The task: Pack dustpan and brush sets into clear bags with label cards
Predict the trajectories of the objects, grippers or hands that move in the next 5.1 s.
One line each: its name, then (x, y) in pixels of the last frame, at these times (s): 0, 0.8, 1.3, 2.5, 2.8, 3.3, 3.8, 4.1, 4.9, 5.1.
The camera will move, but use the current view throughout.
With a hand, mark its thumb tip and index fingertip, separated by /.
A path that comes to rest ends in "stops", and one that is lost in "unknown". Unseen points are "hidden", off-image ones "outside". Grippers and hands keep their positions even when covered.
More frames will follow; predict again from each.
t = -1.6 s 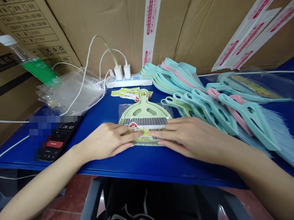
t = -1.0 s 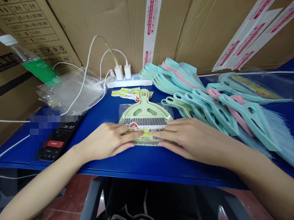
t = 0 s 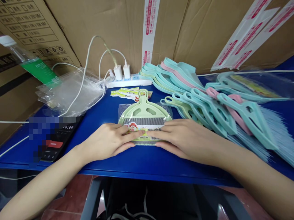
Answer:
left hand: (134, 143)/(142, 133) (132, 139)/(138, 134) (130, 138)/(132, 137) (130, 138)/(128, 139) (130, 138)/(128, 139) (130, 140)/(130, 138) (131, 139)/(133, 136) (132, 139)/(138, 134) (130, 140)/(132, 137) (130, 140)/(130, 137)
right hand: (155, 141)/(149, 137) (157, 139)/(150, 137) (158, 138)/(154, 140) unknown

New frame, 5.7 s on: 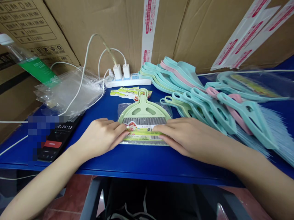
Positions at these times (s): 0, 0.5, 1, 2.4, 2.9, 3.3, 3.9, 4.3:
left hand: (129, 131)/(121, 133) (122, 125)/(118, 129) (130, 136)/(132, 130) (123, 128)/(110, 139) (126, 133)/(120, 134) (126, 133)/(119, 135) (117, 127)/(118, 127) (121, 136)/(119, 140)
right hand: (162, 134)/(156, 134) (163, 132)/(154, 133) (164, 132)/(149, 133) (177, 127)/(175, 137) (174, 128)/(176, 140) (173, 126)/(175, 138) (166, 123)/(157, 107) (162, 111)/(163, 86)

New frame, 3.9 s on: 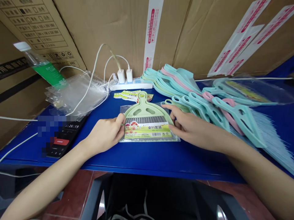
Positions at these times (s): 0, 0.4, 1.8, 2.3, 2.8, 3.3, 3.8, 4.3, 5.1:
bagged green dustpan and brush set: (146, 120) (148, 116) hidden hidden (246, 89) stops
light blue dustpan: (183, 76) (183, 76) (183, 76) (183, 76) (183, 76) (183, 76) (183, 76) (183, 75) (181, 69)
light blue hand brush: (248, 122) (248, 122) (248, 122) (248, 122) (248, 122) (248, 122) (239, 115) (231, 112) (224, 110)
left hand: (121, 126)/(122, 126) (125, 134)/(124, 138) (133, 138)/(129, 144) (133, 138)/(129, 144) (134, 137)/(130, 144) (133, 136)/(130, 143) (142, 134)/(138, 139) (184, 82)/(182, 80) (188, 74)/(182, 78)
right hand: (167, 123)/(158, 108) (163, 112)/(164, 90) unknown

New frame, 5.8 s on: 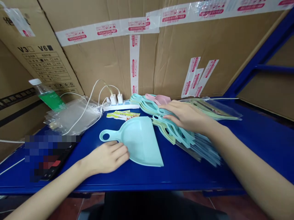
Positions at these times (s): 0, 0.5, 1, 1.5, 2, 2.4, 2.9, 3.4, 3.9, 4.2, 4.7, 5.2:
light blue dustpan: (139, 141) (145, 162) (144, 161) (144, 158) (146, 160) (148, 160) (148, 161) (148, 161) (148, 161) (143, 159) (135, 157) (136, 156)
light blue hand brush: (186, 120) (148, 137) (137, 156) (136, 155) (139, 155) (141, 153) (141, 153) (141, 153) (141, 154) (136, 153) (128, 151) (127, 152)
left hand: (126, 152)/(124, 155) (127, 163)/(124, 171) (113, 137)/(110, 145) (117, 135)/(114, 147) (120, 139)/(122, 144) (123, 140)/(125, 144) (122, 142)/(127, 144) (122, 143)/(127, 144) (121, 144)/(126, 145) (118, 142)/(122, 147) (109, 139)/(108, 145) (110, 140)/(111, 146)
right hand: (163, 115)/(156, 111) (124, 145)/(120, 139) (115, 154)/(114, 150) (114, 147)/(114, 149) (131, 156)/(124, 136) (130, 158)/(123, 138) (130, 157)/(123, 137) (131, 156)/(125, 138) (133, 155)/(126, 138) (136, 145)/(130, 138) (139, 142)/(138, 143) (139, 139)/(141, 145)

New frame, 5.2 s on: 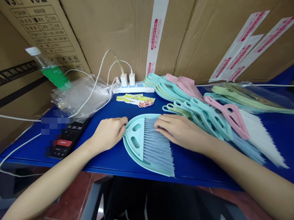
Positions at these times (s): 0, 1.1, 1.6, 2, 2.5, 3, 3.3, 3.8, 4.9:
yellow-green label card: hidden (144, 101) (151, 104) (152, 118) (160, 122) (159, 131) (160, 138) (160, 139) (160, 140)
right hand: (157, 126)/(157, 133) (151, 103)/(152, 106) (155, 105)/(157, 110) (156, 130)/(160, 137) (159, 130)/(174, 141) (154, 139)/(157, 142) (154, 131)/(154, 138) (152, 143)/(149, 127) (153, 133)/(152, 124)

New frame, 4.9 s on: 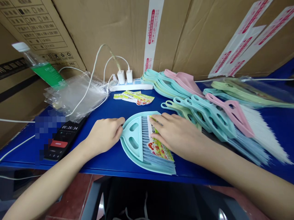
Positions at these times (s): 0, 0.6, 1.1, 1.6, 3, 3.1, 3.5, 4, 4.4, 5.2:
light blue dustpan: (147, 141) (146, 141) (146, 141) (146, 141) (146, 137) (146, 136) (152, 123) (153, 120) (153, 120) (158, 116)
light blue hand brush: (142, 139) (142, 139) (142, 139) (142, 138) (141, 135) (141, 134) (149, 120) (150, 117) (150, 117) (155, 112)
yellow-green label card: (158, 139) (158, 139) (157, 141) (157, 141) (157, 137) (158, 135) (165, 122) (165, 118) (166, 118) (170, 114)
clear plastic bag: hidden hidden hidden hidden hidden hidden (78, 97) (79, 96) (81, 96) (116, 124)
left hand: (118, 126)/(118, 132) (118, 126)/(118, 132) (118, 126)/(118, 132) (119, 126)/(117, 132) (119, 121)/(118, 128) (119, 120)/(118, 128) (102, 109)/(109, 109) (97, 113)/(101, 105) (99, 113)/(101, 112) (121, 127)/(116, 135)
right hand: (151, 132)/(151, 123) (151, 131)/(150, 122) (148, 145)/(149, 122) (148, 156)/(146, 122) (158, 124)/(153, 102) (156, 126)/(149, 107) (164, 114)/(154, 100) (166, 111)/(158, 98) (167, 110)/(157, 96) (170, 106)/(162, 93)

